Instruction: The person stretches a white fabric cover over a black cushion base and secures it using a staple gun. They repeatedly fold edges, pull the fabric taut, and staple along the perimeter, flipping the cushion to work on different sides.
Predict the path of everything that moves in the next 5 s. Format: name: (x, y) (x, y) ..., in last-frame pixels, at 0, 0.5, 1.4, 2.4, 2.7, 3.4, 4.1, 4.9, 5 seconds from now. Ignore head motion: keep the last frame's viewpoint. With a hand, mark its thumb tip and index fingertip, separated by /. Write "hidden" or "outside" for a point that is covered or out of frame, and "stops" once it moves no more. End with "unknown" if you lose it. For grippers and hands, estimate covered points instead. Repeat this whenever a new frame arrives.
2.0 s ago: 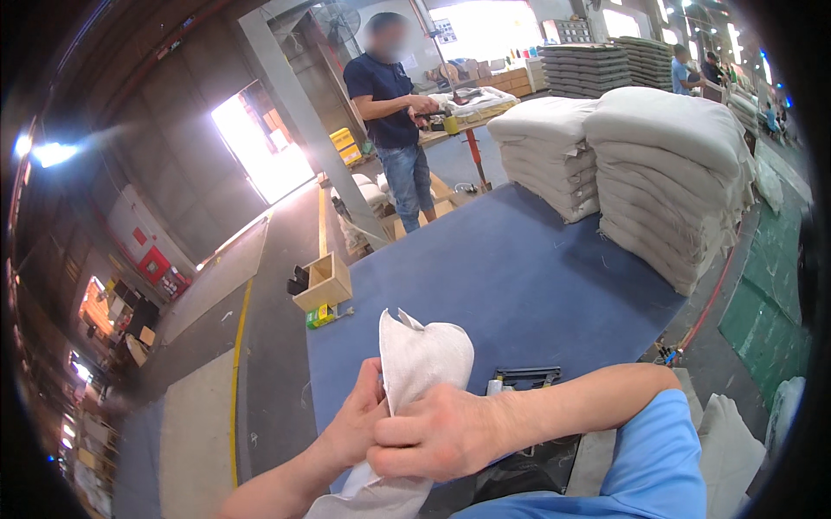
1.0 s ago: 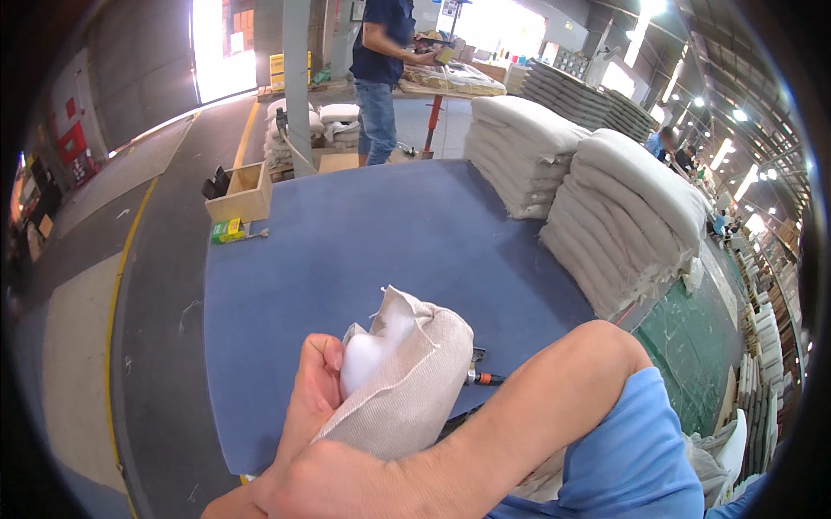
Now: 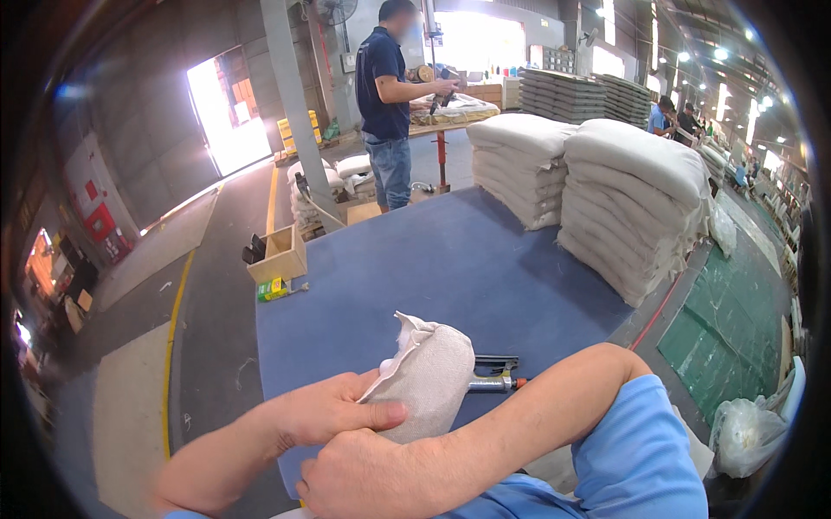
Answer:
white fabric-covered cushion with black base: (415, 396) (399, 409) (412, 363) (406, 427) (413, 433) (307, 437) (321, 409) stops
left hand: (411, 409)/(417, 390) (369, 388)/(383, 364) (389, 386)/(407, 362) (396, 393)/(405, 408) (401, 404)/(416, 408) (348, 383)/(343, 390) (363, 404)/(359, 413) (356, 400)/(354, 410) (357, 398)/(356, 408)
right hand: (344, 511)/(336, 491) (529, 359)/(502, 297) (375, 516)/(304, 467) (458, 374)/(442, 370) (424, 429)/(402, 436) (367, 367)/(345, 385) (396, 335)/(379, 330) (394, 346)/(386, 343) (396, 333)/(387, 331)

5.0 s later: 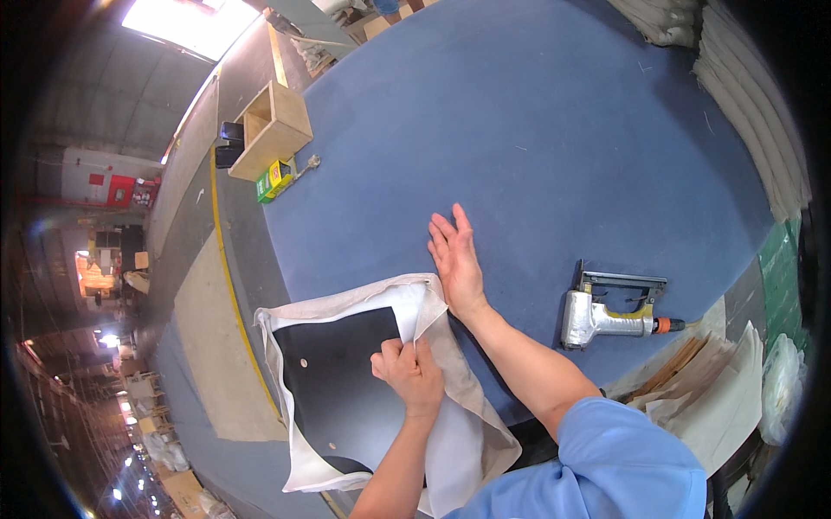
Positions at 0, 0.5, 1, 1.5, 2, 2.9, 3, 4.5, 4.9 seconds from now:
white fabric-covered cushion with black base: (377, 396) (376, 395) (376, 396) (382, 372) (379, 342) (366, 405) (366, 403) stops
silver pneumatic staple gun: (610, 311) (610, 311) (610, 311) (610, 311) (610, 311) (594, 306) (598, 293) (457, 306) (454, 308)
left hand: (423, 343)/(423, 355) (422, 341)/(425, 355) (421, 339)/(423, 354) (415, 357)/(420, 364) (417, 365)/(420, 372) (423, 322)/(422, 335) (424, 320)/(423, 332) (431, 319)/(435, 326) (430, 319)/(433, 324)
right hand: (469, 233)/(452, 213) (452, 314)/(453, 279) (452, 250)/(456, 222) (483, 271)/(471, 242) (471, 262)/(461, 233) (581, 327)/(591, 312) (601, 319)/(613, 305) (468, 343)/(425, 312) (465, 340)/(422, 317)

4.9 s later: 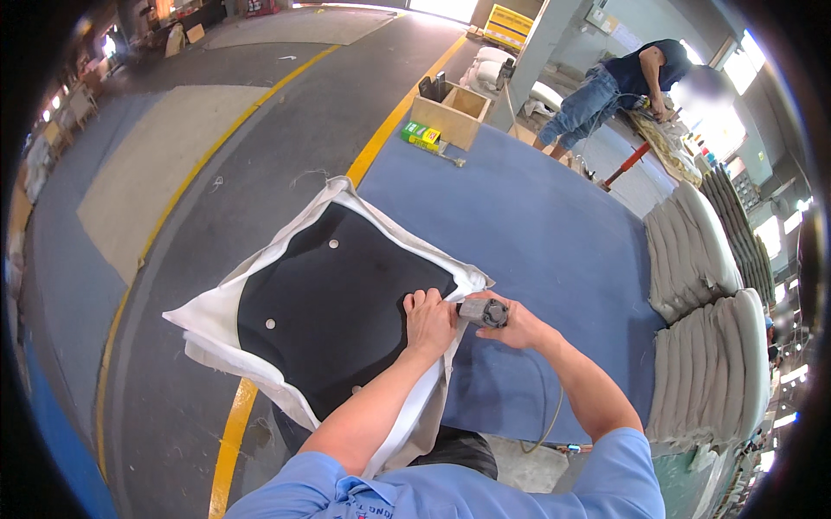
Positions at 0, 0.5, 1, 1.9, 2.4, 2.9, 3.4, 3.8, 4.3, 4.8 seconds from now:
white fabric-covered cushion with black base: (335, 315) (332, 313) (336, 326) (363, 376) (423, 328) (548, 418) (512, 357) (452, 315) (331, 417) (351, 389)
silver pneumatic staple gun: (484, 313) (510, 342) (550, 386) stops
left hand: (454, 307)/(447, 312) (447, 303)/(437, 305) (274, 365)/(255, 359) (200, 337)/(224, 326) (138, 301)/(161, 292) (466, 452)/(463, 328) (425, 413)/(426, 315) (309, 371)/(295, 274) (237, 442)/(192, 348) (209, 410)/(160, 314)
right hand: (478, 334)/(468, 299) (501, 357)/(503, 317) (523, 340)/(530, 312) (699, 373)/(670, 293) (648, 333)/(639, 283) (658, 375)/(681, 325) (443, 425)/(508, 235) outside/(223, 457) (462, 509)/(589, 346) (447, 475)/(567, 311)

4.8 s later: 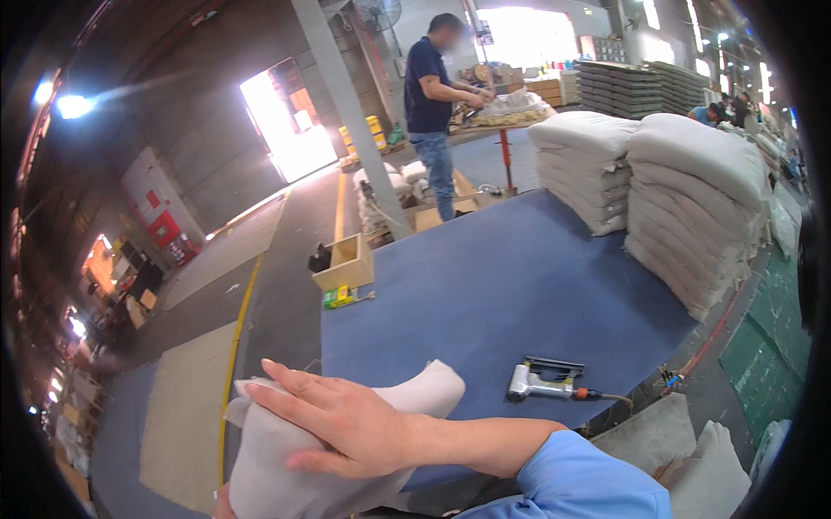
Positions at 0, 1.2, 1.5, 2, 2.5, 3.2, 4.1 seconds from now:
white fabric-covered cushion with black base: (325, 467) (339, 394) (438, 248) (568, 42) (578, 117) hidden hidden
left hand: outside/(228, 480) (391, 432)/(410, 431) (326, 364)/(346, 351) (354, 343)/(348, 336) (424, 465)/(378, 440) (432, 465)/(388, 435) outside
right hand: (296, 457)/(267, 380) (442, 455)/(433, 414) (511, 351)/(510, 307) (574, 51)/(591, 54) (543, 174)/(548, 173) (408, 368)/(398, 362) (383, 457)/(368, 432)

